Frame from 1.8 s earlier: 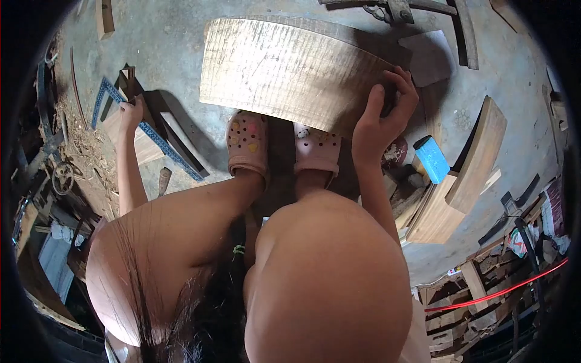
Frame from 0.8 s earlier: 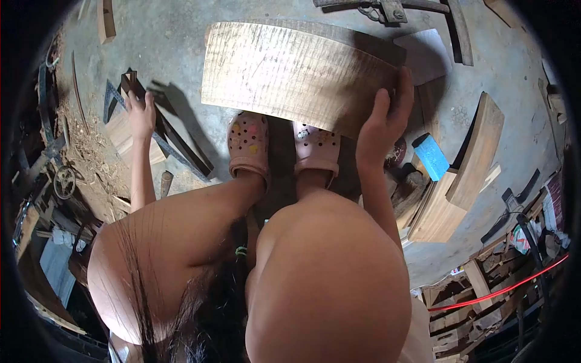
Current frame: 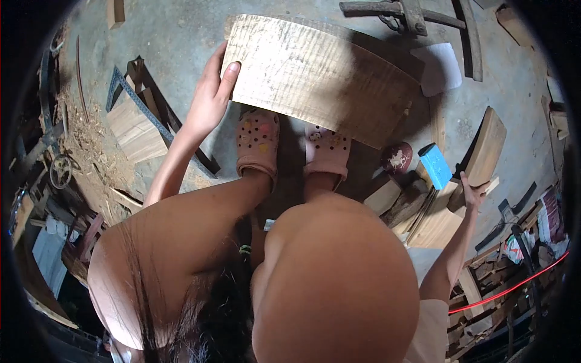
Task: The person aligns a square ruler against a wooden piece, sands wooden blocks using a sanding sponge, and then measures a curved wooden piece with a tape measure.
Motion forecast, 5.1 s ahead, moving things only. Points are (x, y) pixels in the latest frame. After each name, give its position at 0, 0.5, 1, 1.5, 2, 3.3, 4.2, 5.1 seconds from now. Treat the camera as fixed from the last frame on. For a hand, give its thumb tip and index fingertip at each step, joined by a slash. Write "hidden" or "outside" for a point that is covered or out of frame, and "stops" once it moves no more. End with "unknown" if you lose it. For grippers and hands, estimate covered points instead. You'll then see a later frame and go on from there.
smooth brown wooden plank: (482, 159) (482, 151) (335, 94) (353, 111) (355, 111) (288, 120) (311, 105) (319, 83)
blue sanding sponge: (435, 166) (435, 166) (435, 166) (435, 166) (475, 168) (196, 63) (322, 79) (436, 117)
left hand: (236, 63)/(225, 46) (233, 62)/(224, 44) (112, 73)/(113, 43) (265, 88)/(264, 38) (267, 94)/(261, 35) (241, 116)/(234, 49) (244, 109)/(230, 45) (245, 111)/(226, 46)
right hand: (462, 173)/(491, 181) (463, 172)/(496, 174) (382, 150)/(416, 79) (449, 155)/(467, 149) (453, 153)/(482, 149) (218, 73)/(193, 44) (316, 87)/(324, 51) (389, 116)/(413, 91)

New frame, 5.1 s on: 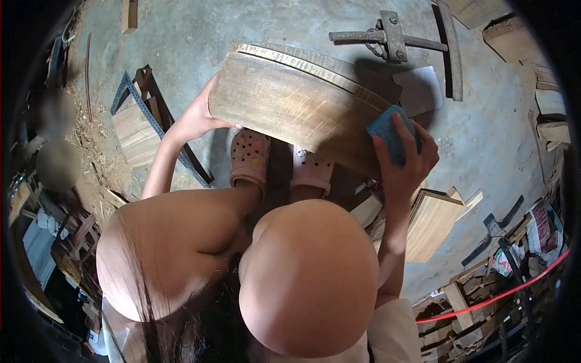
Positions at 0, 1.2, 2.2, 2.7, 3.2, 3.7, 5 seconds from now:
smooth brown wooden plank: (302, 107) (318, 112) (313, 102) (315, 107) stops
blue sanding sponge: (393, 133) (273, 99) (385, 171) (345, 152) (285, 141) (259, 126) (297, 153)
left hand: (241, 127)/(228, 68) (242, 126)/(233, 69) (240, 129)/(236, 73) (242, 127)/(238, 73) (242, 127)/(239, 81) stops
right hand: (363, 136)/(383, 113) (261, 115)/(260, 85) (363, 169)/(378, 148) (328, 159)/(339, 133) (274, 157)/(280, 132) (250, 147)/(251, 117) (297, 155)/(310, 129)

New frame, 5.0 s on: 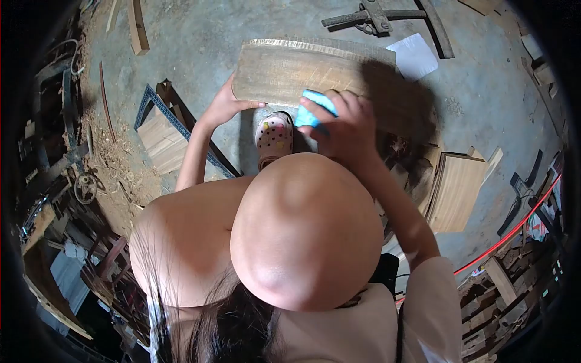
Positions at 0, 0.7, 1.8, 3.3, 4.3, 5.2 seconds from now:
smooth brown wooden plank: (327, 84) (328, 83) (359, 98) (332, 83) (318, 82) (339, 115)
blue sanding sponge: (316, 111) (365, 99) (335, 90) (288, 72) (208, 129) hidden
left hand: (264, 105)/(254, 68) (264, 105)/(255, 70) (249, 82)/(221, 21) (290, 90)/(293, 60) (217, 132)/(201, 112) unknown
right hand: (316, 115)/(322, 89) (359, 103)/(375, 85) (340, 91)/(354, 60) (393, 91)/(407, 83) (376, 133)/(383, 85) (358, 132)/(370, 86)

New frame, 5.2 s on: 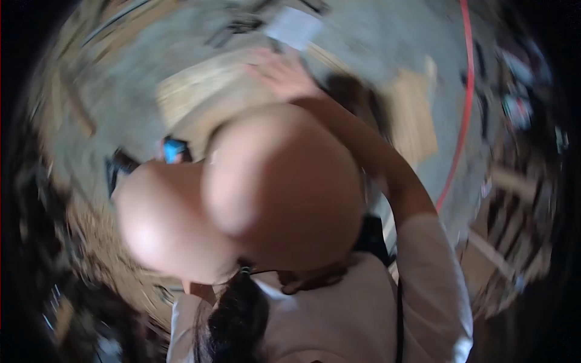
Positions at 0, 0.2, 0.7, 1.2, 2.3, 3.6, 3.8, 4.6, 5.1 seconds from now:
smooth brown wooden plank: (238, 102) (243, 86) (247, 94) (250, 89) (200, 87) (191, 92) (192, 89) (187, 94) (188, 88)
blue sanding sponge: hidden hidden hidden hidden (202, 89) (193, 79) (250, 52) (188, 88) (231, 59)
right hand: (263, 107)/(248, 66) (273, 114)/(248, 71) (258, 100)/(246, 63) (264, 108)/(248, 79) (242, 47)/(250, 47) (195, 101)/(179, 65) (241, 74)/(235, 36) (194, 106)/(178, 71) (230, 81)/(214, 47)

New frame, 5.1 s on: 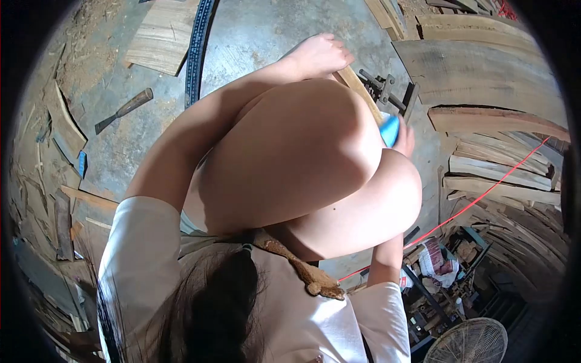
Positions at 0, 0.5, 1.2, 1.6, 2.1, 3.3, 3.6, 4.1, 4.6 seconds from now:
smooth brown wooden plank: (364, 99) (352, 78) hidden hidden (354, 77) (361, 96) (370, 107) (365, 100) (368, 104)
blue sanding sponge: (389, 131) (407, 142) (393, 121) (390, 113) (372, 99) (361, 93) (398, 147) (388, 130) (365, 93)
left hand: (335, 86)/(339, 59) (335, 83)/(337, 63) (338, 61)/(334, 60) (336, 61)/(332, 59) (333, 63)/(331, 60) (331, 90)/(335, 60) (338, 95)/(337, 63) (340, 93)/(340, 62) (332, 78)/(337, 56)
right hand: (371, 130)/(395, 115) (384, 147)/(405, 136) (376, 120)/(400, 111) (378, 110)/(399, 102) (356, 104)/(376, 83) (351, 97)/(376, 78) (383, 143)/(407, 133) (372, 132)/(398, 118) (352, 106)/(377, 82)

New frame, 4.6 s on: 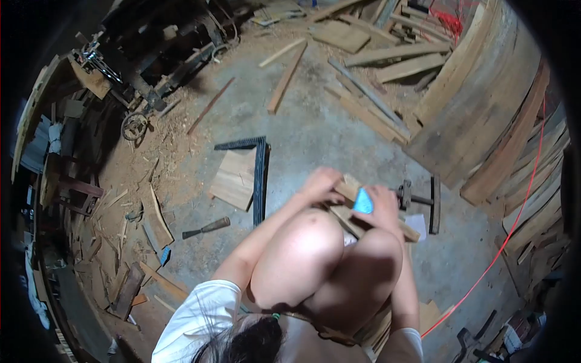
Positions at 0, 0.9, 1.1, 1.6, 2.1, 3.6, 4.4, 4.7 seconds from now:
smooth brown wooden plank: (372, 209) (359, 203) (360, 203) (359, 202) (367, 208) (359, 211) stops
blue sanding sponge: (364, 201) (400, 220) (379, 206) (393, 216) (340, 190) (411, 236) (417, 235) (400, 228)
left hand: (341, 199)/(340, 183) (332, 195)/(331, 181) (331, 195)/(332, 182) (330, 197)/(331, 185) (328, 196)/(331, 184) (332, 185)/(320, 184) (324, 177)/(315, 186) (319, 176)/(314, 188)
right hand: (358, 214)/(370, 189) (385, 225)/(402, 205) (366, 214)/(382, 193) (379, 222)/(395, 200) (334, 200)/(345, 177) (428, 223)/(414, 221) (419, 224)/(422, 220) (390, 232)/(409, 219)

